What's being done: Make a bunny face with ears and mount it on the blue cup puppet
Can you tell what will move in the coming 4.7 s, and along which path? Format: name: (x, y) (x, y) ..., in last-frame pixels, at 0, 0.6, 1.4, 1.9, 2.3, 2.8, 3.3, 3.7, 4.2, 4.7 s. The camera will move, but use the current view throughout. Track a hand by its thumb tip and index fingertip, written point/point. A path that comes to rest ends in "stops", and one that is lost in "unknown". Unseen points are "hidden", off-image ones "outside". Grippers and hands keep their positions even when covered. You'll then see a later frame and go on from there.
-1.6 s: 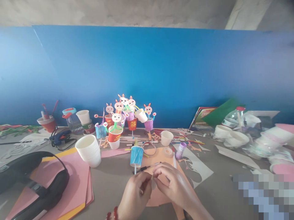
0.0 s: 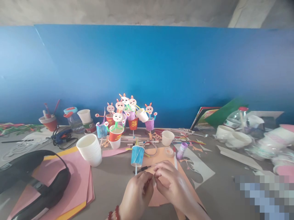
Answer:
round white paper bunny face: (154, 182) (155, 180) (148, 169) (148, 168) (155, 168) (154, 169) (146, 166) (146, 167) (157, 183) (147, 168)
paper bunny ear with red center: hidden hidden (154, 179) (154, 179) (154, 178) (154, 178) (154, 177) (154, 177) (157, 171) (156, 176)
left hand: (150, 180)/(154, 186) (150, 179)/(152, 184) (144, 164)/(146, 170) (144, 165)/(145, 171) (149, 175)/(156, 174) (149, 175)/(154, 174) (143, 164)/(145, 168) (144, 165)/(146, 170) (153, 178)/(154, 185) (144, 167)/(144, 171)
right hand: (159, 177)/(157, 182) (163, 173)/(165, 180) (160, 177)/(152, 179) (157, 173)/(156, 176) (153, 178)/(154, 179) (155, 177)/(153, 179) (162, 181)/(154, 180) (162, 182)/(153, 178) (158, 171)/(159, 169) (156, 173)/(156, 178)

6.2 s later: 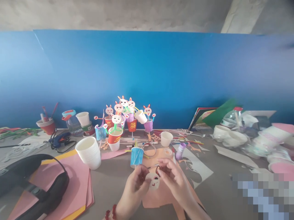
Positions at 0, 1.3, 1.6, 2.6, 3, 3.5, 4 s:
round white paper bunny face: (154, 182) (156, 185) (156, 185) (155, 184) (148, 172) (147, 170) (153, 178)
paper bunny ear with red center: (158, 170) (157, 172) (157, 172) (157, 170) (153, 164) (150, 161) (156, 168)
paper bunny ear with red center: (147, 181) (147, 181) (147, 181) (147, 181) (147, 181) (147, 181) (161, 163)
left hand: (152, 176)/(149, 179) (156, 183)/(157, 176) (155, 183)/(157, 176) (156, 180)/(156, 176) (147, 168)/(145, 174) (145, 167)/(144, 173) (152, 174)/(148, 178)
right hand: (159, 168)/(157, 163) (158, 171)/(155, 167) (158, 171)/(155, 168) (156, 172)/(159, 167) (158, 167)/(154, 163) (155, 184)/(147, 178) (162, 161)/(162, 160)

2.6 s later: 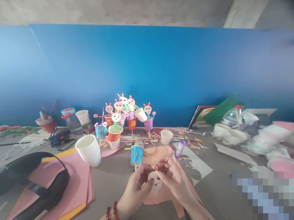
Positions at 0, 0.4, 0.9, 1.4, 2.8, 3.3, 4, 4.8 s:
round white paper bunny face: (155, 181) (148, 170) (147, 168) (153, 176) (159, 185) (159, 186) (157, 183) (153, 182)
paper bunny ear with red center: (157, 168) (153, 161) (150, 159) (156, 166) (156, 173) (156, 173) (155, 170) (150, 170)
paper bunny ear with red center: hidden (147, 178) (147, 178) (161, 161) hidden hidden (162, 172) (157, 170)
left hand: (156, 178)/(156, 174) (147, 165)/(145, 172) (145, 165)/(144, 171) (152, 171)/(148, 175) (156, 181)/(152, 183) (157, 181)/(152, 184) (157, 178)/(152, 182) (152, 172)/(150, 179)
right hand: (156, 169)/(159, 165) (158, 165)/(154, 161) (155, 181)/(147, 175) (162, 159)/(162, 158) (157, 169)/(158, 172) (156, 169)/(157, 171) (156, 176)/(152, 162) (154, 176)/(151, 163)

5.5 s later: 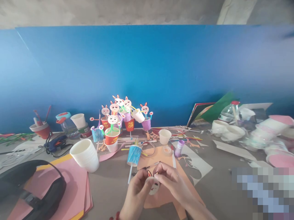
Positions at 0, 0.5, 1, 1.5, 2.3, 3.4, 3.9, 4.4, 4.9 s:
paper bunny ear with red center: (150, 174) (149, 174) (150, 174) (149, 175) (150, 174) (148, 173) (148, 172) (148, 171) (149, 168)
left hand: (153, 177)/(151, 183) (154, 178)/(152, 184) (155, 178)/(153, 184) (154, 177)/(150, 183) (154, 178)/(150, 184) (153, 176)/(150, 183) (152, 175)/(151, 181) (151, 175)/(152, 181) (146, 172)/(147, 175)

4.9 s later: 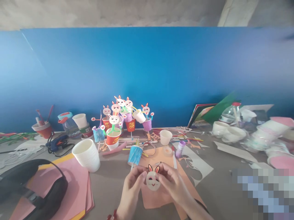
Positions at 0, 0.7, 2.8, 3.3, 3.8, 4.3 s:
round white paper bunny face: (153, 181) (154, 183) (153, 202) (156, 214) stops
paper bunny ear with red center: (150, 168) (150, 171) (151, 184) (156, 193) stops
paper bunny ear with red center: (157, 169) (156, 171) (159, 188) (164, 202) stops
black-handled scissors: (198, 204) (198, 204) hidden hidden (176, 210) (176, 208)
left hand: (147, 172)/(148, 175) (151, 174)/(149, 178) (154, 189)/(149, 190) (160, 202)/(154, 199) (158, 201)/(154, 197) (158, 199)/(154, 198)

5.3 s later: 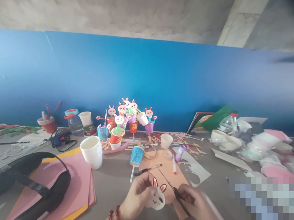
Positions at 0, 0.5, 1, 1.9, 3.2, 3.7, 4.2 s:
round white paper bunny face: (157, 198) (153, 182) (151, 176) (152, 174) hidden hidden (158, 160)
paper bunny ear with red center: (155, 182) (149, 170) (147, 166) (148, 163) hidden hidden (156, 152)
paper bunny ear with red center: (163, 188) (156, 171) (154, 165) (154, 163) hidden hidden (162, 152)
black-handled scissors: (176, 193) (172, 189) (173, 193) (174, 200) hidden hidden hidden
left hand: (159, 189)/(154, 188) (150, 172)/(148, 177) (149, 170)/(147, 174) (147, 173)/(144, 178) unknown
right hand: (172, 197)/(185, 205) (174, 188)/(177, 188) (151, 169)/(156, 174) (156, 169)/(156, 172) unknown

